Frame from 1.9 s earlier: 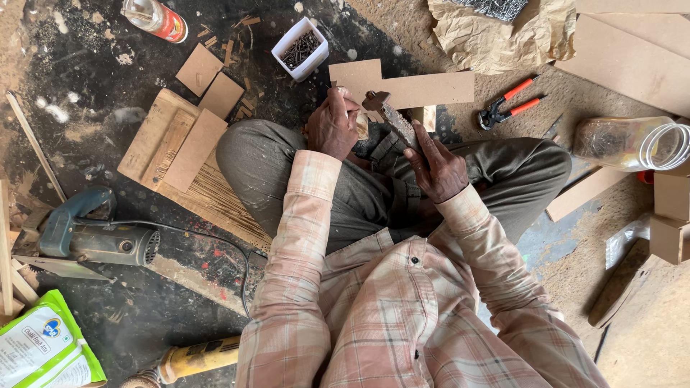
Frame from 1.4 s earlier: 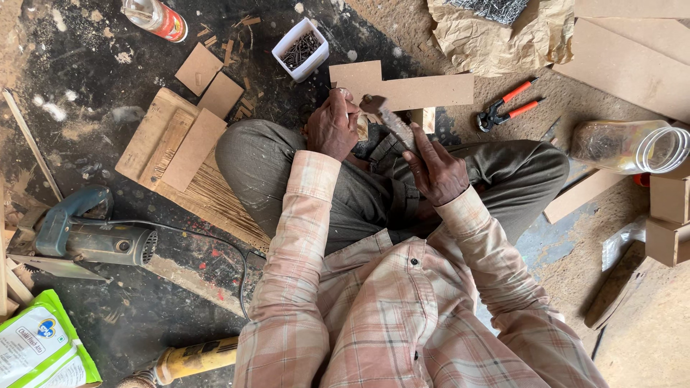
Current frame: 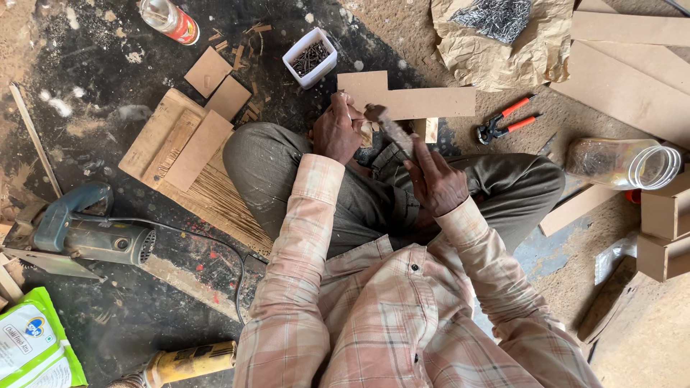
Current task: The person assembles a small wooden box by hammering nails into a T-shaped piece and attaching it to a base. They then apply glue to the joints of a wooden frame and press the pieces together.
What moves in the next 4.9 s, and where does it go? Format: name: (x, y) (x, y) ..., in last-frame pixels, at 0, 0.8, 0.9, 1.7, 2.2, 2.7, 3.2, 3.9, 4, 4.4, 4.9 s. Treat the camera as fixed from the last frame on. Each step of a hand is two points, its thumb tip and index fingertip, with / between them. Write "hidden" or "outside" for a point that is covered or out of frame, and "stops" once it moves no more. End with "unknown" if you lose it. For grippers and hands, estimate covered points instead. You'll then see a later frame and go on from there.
hammer: (395, 131) (408, 129) (412, 130) (397, 128) (397, 122) (390, 129) (397, 131) (411, 120) (421, 111) (426, 85) (426, 85)
left hand: (361, 120)/(348, 101) (349, 117)/(339, 88) (351, 119)/(320, 85) (359, 114)/(344, 102) (362, 112)/(346, 98) (362, 112)/(351, 103) (363, 110)/(356, 97) (360, 110)/(358, 100) (360, 110)/(356, 101) (360, 126)/(344, 89) (358, 106)/(359, 93)
right hand: (408, 163)/(418, 131) (415, 162)/(427, 136) (417, 163)/(429, 138) (408, 162)/(420, 133) (410, 157)/(421, 127) (409, 164)/(415, 133) (410, 162)/(420, 133) (413, 152)/(432, 122) (414, 139)/(437, 111) (416, 117)/(440, 89) (415, 115)/(441, 87)

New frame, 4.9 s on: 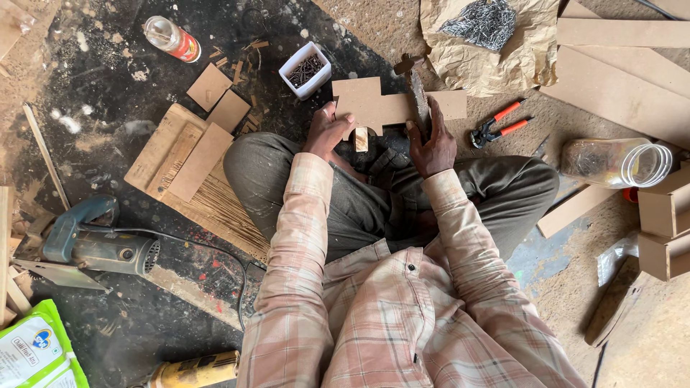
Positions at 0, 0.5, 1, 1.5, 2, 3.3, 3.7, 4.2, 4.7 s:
hammer: (418, 93) (422, 90) (485, 96) (475, 94) stops
orange-handled pincers: (496, 125) (496, 125) (496, 125) (501, 115) (520, 126) (384, 112) (374, 114) (377, 121) (377, 122)
right hand: (408, 122)/(433, 94) (410, 120)/(434, 94) (473, 106)/(468, 118) (477, 114)/(522, 99) (538, 114)/(532, 110) (397, 101)/(383, 109) (373, 113)/(374, 107) (380, 109)/(376, 104) (395, 108)/(384, 94)

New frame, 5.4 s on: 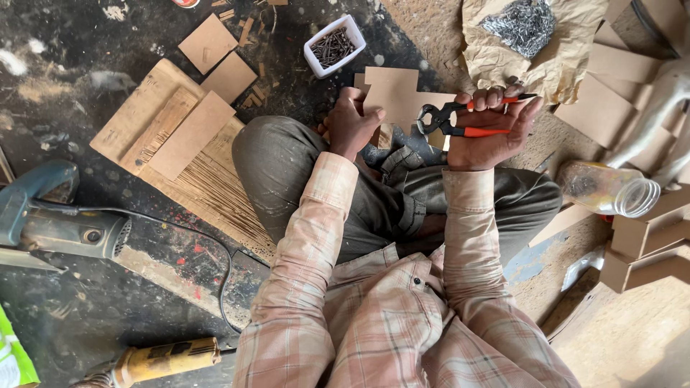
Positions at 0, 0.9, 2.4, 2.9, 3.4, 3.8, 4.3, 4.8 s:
orange-handled pincers: (466, 117) (459, 131) (520, 128) (517, 134) stops
left hand: (382, 110)/(366, 96) (407, 139)/(409, 127) (376, 120)/(385, 107) (369, 117)/(375, 105) (368, 118)/(374, 103) (367, 118)/(371, 106) stops
right hand: (543, 109)/(513, 98) (534, 122)/(505, 110) (490, 116)/(501, 117) (472, 122)/(490, 114) (417, 129)/(453, 93) (416, 128)/(447, 91) stops

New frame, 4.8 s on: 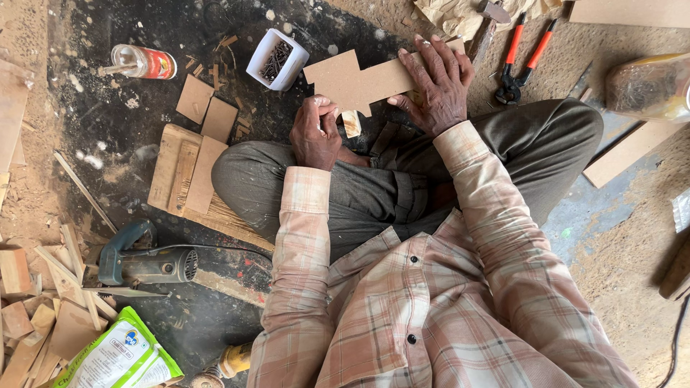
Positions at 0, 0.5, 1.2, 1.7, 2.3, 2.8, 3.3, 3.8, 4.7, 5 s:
hammer: (483, 37) (484, 40) (398, 106) (366, 116) (372, 111) (368, 114) (369, 117) (385, 113) (367, 118) (366, 119)
left hand: (333, 112)/(327, 102) (337, 111)/(324, 102) (343, 110)/(326, 100) (343, 109)/(327, 99) (345, 107)/(329, 102) (345, 109)/(327, 102) (343, 108)/(325, 97) (336, 98)/(315, 91) (343, 94)/(335, 96) (339, 88)/(333, 88)
right hand: (387, 102)/(407, 50) (455, 74)/(486, 55) (409, 135)/(424, 91) (394, 138)/(391, 103) (400, 135)/(396, 101) (396, 137)/(391, 104) (396, 142)/(391, 108) (405, 139)/(407, 107) (394, 143)/(389, 111) (394, 138)/(388, 106)

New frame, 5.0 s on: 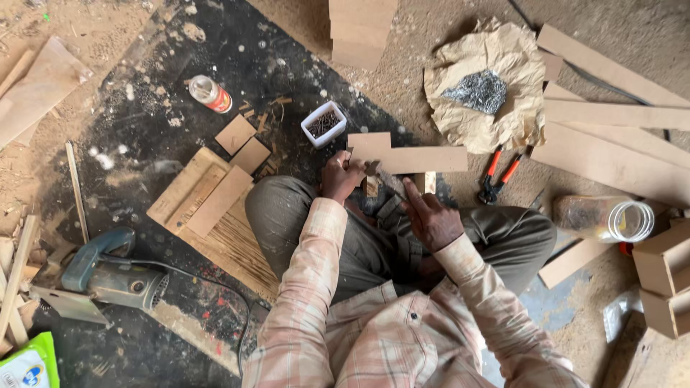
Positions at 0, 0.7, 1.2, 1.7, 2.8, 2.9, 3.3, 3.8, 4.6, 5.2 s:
hammer: (389, 182) (392, 178) (395, 178) (414, 176) (451, 183) (451, 184) (423, 188) (392, 181) (395, 183) (486, 162)
right hand: (406, 204)/(409, 177) (405, 205)/(411, 178) (407, 206)/(414, 179) (420, 203)/(434, 181) (450, 208)/(460, 189) (449, 208)/(459, 189) (430, 214)/(441, 189) (407, 208)/(411, 181) (412, 210)/(417, 185) (487, 171)/(475, 169)

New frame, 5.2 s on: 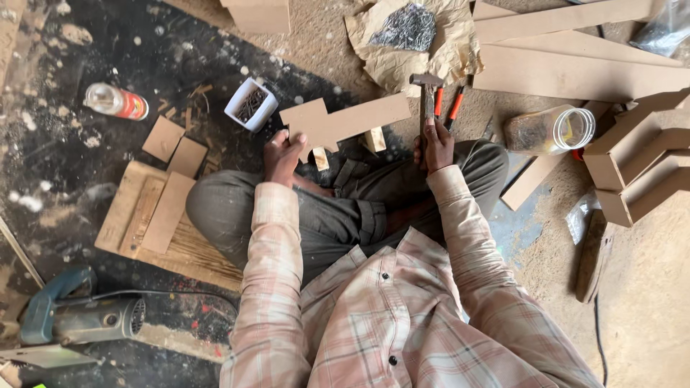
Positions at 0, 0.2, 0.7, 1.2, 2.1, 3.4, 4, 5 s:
hammer: (427, 105) (417, 112) (401, 131) stops
orange-handled pincers: (446, 110) (446, 110) (446, 107) (435, 113) (324, 131) (333, 131) (344, 124) (383, 179)
left hand: (307, 131)/(304, 131) (306, 132)/(305, 128) (307, 131)/(306, 129) (308, 132)/(309, 131) (312, 133)/(314, 131) (312, 129)/(311, 127) (312, 126)/(303, 124) (340, 185)/(357, 180)
right hand: (429, 113)/(418, 114) (422, 106)/(410, 121) (423, 111)/(442, 92) (439, 93)/(439, 90) (325, 126)/(321, 129) (353, 99)/(342, 101) (366, 87)/(352, 92) (426, 152)/(399, 153)

